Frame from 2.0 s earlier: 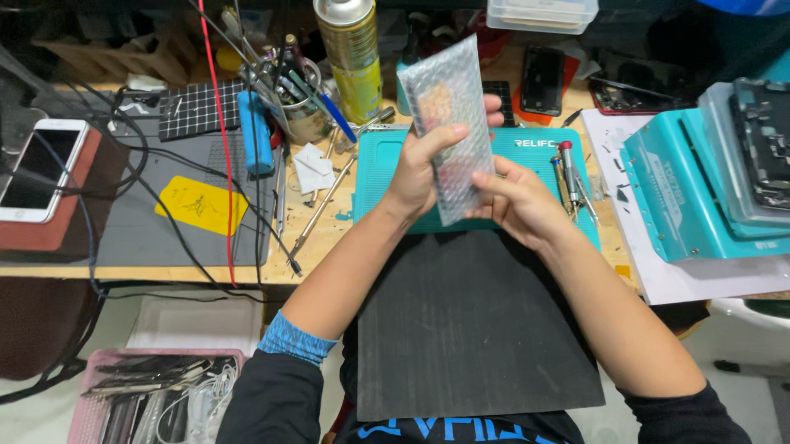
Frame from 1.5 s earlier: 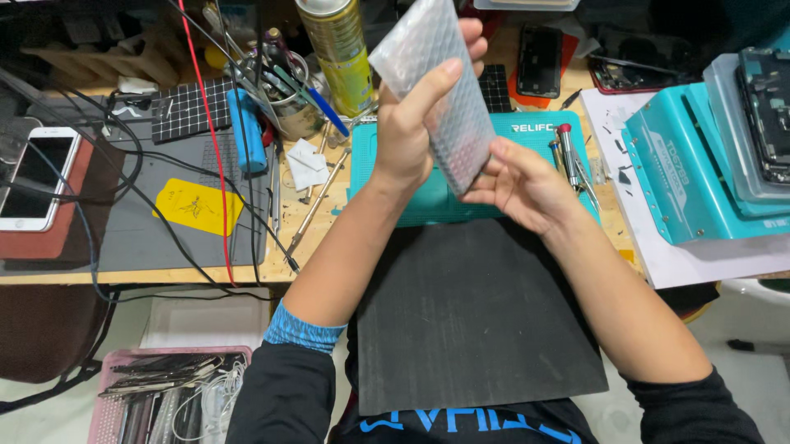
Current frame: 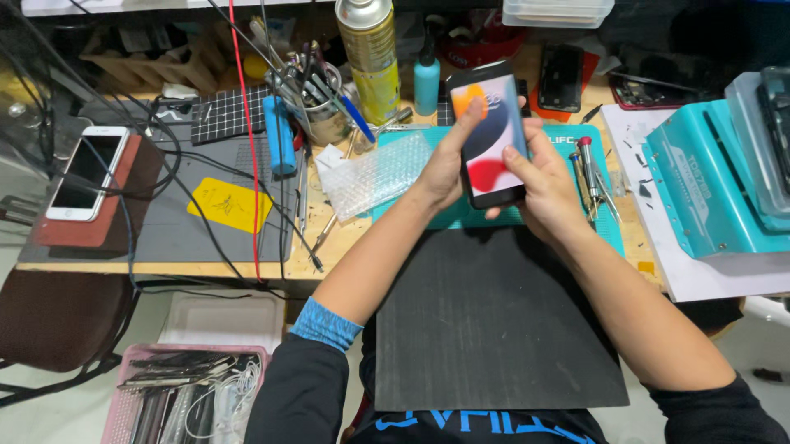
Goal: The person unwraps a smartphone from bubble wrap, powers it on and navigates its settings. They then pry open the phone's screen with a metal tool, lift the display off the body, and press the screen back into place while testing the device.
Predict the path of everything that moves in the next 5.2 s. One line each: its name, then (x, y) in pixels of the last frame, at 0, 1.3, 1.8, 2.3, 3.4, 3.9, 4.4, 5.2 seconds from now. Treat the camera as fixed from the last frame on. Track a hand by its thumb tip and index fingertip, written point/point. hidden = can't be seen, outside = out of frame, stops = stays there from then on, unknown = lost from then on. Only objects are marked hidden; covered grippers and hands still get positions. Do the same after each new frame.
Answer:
black smartphone: (490, 136) (483, 144) (478, 159) (488, 137) (457, 153) (450, 151) (454, 153) (467, 156)
black foam sheet: (496, 318) (488, 353) stops
left hand: (472, 105)/(517, 107) (482, 109)/(502, 108) (471, 127)/(496, 118) (485, 104)/(510, 96) (421, 135)/(472, 123) (389, 121)/(454, 108) (388, 122)/(480, 109) (415, 103)/(480, 112)
right hand: (508, 146)/(500, 127) (487, 278)/(486, 271) (494, 290)/(492, 285) (534, 262)/(548, 257) (471, 211)/(480, 147) (537, 170)/(505, 145) (562, 185)/(513, 180) (536, 168)/(501, 175)

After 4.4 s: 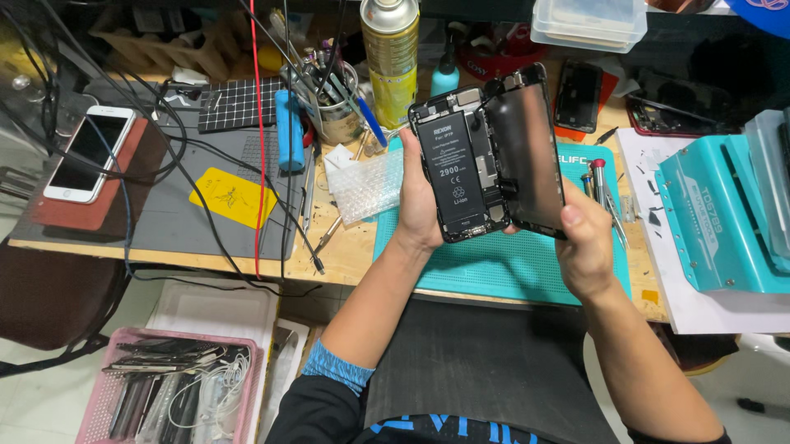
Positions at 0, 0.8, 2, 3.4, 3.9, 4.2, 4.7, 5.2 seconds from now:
black smartphone: (464, 164) (476, 167) (415, 162) (472, 157) (473, 156) (472, 149) (464, 149) (470, 159)
left hand: (400, 126)/(495, 122) (429, 110)/(494, 124) (381, 144)/(435, 140) (416, 116)/(507, 126) (418, 117)/(509, 133) (412, 110)/(505, 112) (417, 127)/(492, 134) (424, 132)/(498, 144)
right hand: (571, 207)/(521, 196) (544, 185)/(507, 188) (420, 228)/(421, 172) (475, 225)/(467, 204) (474, 221)/(466, 202) (491, 216)/(474, 187) (484, 228)/(493, 184) (485, 237)/(486, 195)

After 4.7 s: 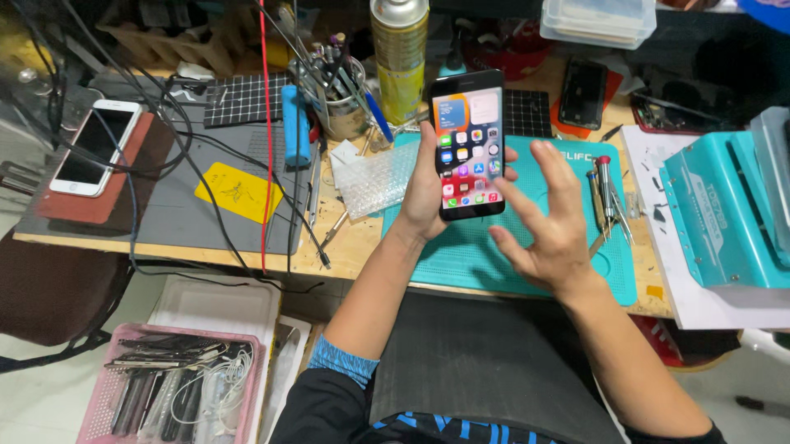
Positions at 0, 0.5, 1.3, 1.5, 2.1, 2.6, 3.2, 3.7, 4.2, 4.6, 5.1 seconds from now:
black smartphone: (469, 146) (475, 156) (484, 174) (486, 171) (481, 172) (483, 176) (485, 175) (479, 172) stops
left hand: (423, 124)/(497, 130) (429, 129)/(502, 141) (443, 133)/(508, 138) (447, 131)/(510, 139) (440, 132)/(504, 138) (450, 141)/(501, 149) (445, 138)/(503, 145) (436, 131)/(503, 135) stops
right hand: (489, 225)/(498, 181) (490, 233)/(491, 191) (502, 207)/(499, 176) (497, 210)/(496, 169) (519, 206)/(518, 169) (476, 191)/(472, 144) (503, 202)/(498, 159) (510, 216)/(495, 190) (514, 221)/(495, 193) (515, 223)/(495, 194) (518, 209)/(512, 176)

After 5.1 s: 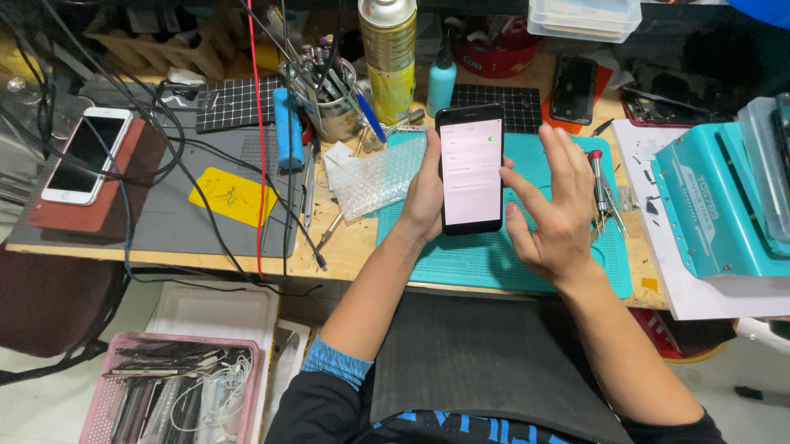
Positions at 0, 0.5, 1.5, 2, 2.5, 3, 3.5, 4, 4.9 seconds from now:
black smartphone: (470, 170) (480, 179) (476, 177) (475, 175) (471, 173) (461, 161) (447, 157) (454, 158) (464, 179)
left hand: (429, 128)/(498, 137) (441, 142)/(488, 146) (439, 141)/(496, 152) (436, 138)/(495, 145) (431, 136)/(497, 144) (416, 136)/(478, 129) (396, 139)/(470, 130) (401, 121)/(482, 133) (434, 170)/(477, 150)
right hand: (512, 205)/(506, 173) (491, 187)/(491, 143) (512, 198)/(509, 165) (490, 206)/(492, 170) (513, 201)/(512, 177) (466, 212)/(507, 149) (460, 225)/(492, 162) (468, 220)/(462, 202) (466, 238)/(483, 175)

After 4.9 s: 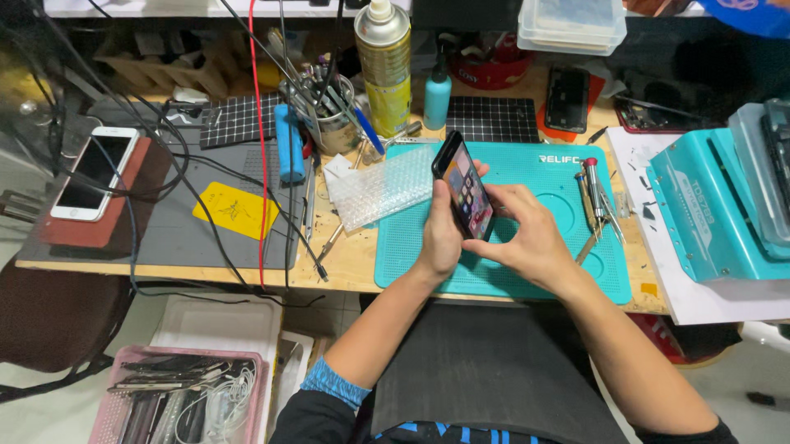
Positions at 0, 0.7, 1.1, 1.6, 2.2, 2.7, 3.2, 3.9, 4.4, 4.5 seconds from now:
black smartphone: (463, 187) (464, 200) (461, 201) (460, 205) (459, 204) (460, 202) (465, 201) (466, 205) (472, 191) (469, 179)
left hand: (433, 180)/(475, 159) (408, 160)/(441, 141) (415, 162)/(443, 143) (418, 164)/(442, 154) (414, 161)/(440, 150) (421, 168)/(443, 149) (434, 167)/(448, 155) (432, 165)/(442, 181) (426, 156)/(440, 169) (412, 154)/(431, 161)
right hand: (466, 246)/(481, 184) (476, 248)/(488, 186) (476, 250)/(487, 189) (475, 251)/(490, 196) (475, 251)/(489, 191) (475, 252)/(489, 191) (478, 248)/(493, 190) (484, 247)/(487, 188) (493, 231)/(503, 166) (497, 208)/(526, 148)

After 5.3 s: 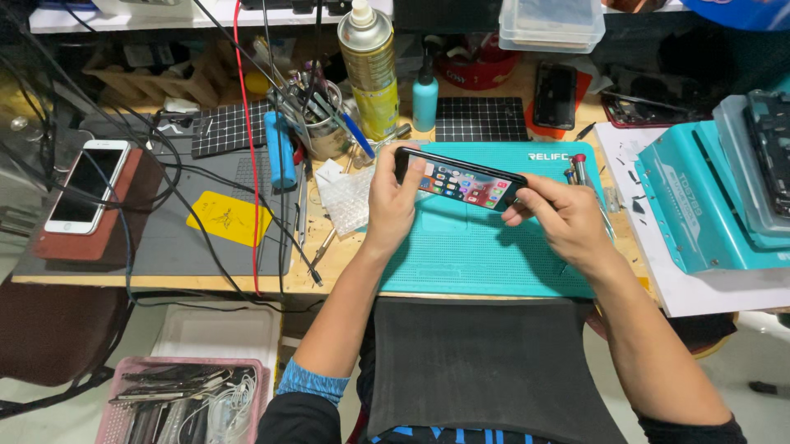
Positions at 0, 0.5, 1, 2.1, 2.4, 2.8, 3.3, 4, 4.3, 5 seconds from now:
black smartphone: (460, 180) (468, 192) (478, 200) (461, 193) (459, 199) (461, 202) (463, 204) (461, 203) (457, 203) (428, 197)
left hand: (421, 161)/(419, 149) (450, 181)/(435, 165) (438, 170)/(433, 159) (429, 164)/(425, 149) (453, 180)/(442, 161) (459, 183)/(447, 164) (462, 186)/(450, 166) (462, 188)/(449, 166) (452, 184)/(440, 165) (409, 172)/(401, 164)
right hand: (523, 191)/(507, 183) (495, 211)/(491, 194) (501, 208)/(504, 191) (509, 203)/(493, 196) (496, 218)/(489, 213) (494, 221)/(490, 217) (495, 223)/(492, 219) (492, 222)/(492, 215) (492, 222)/(490, 213) (471, 221)/(467, 206)

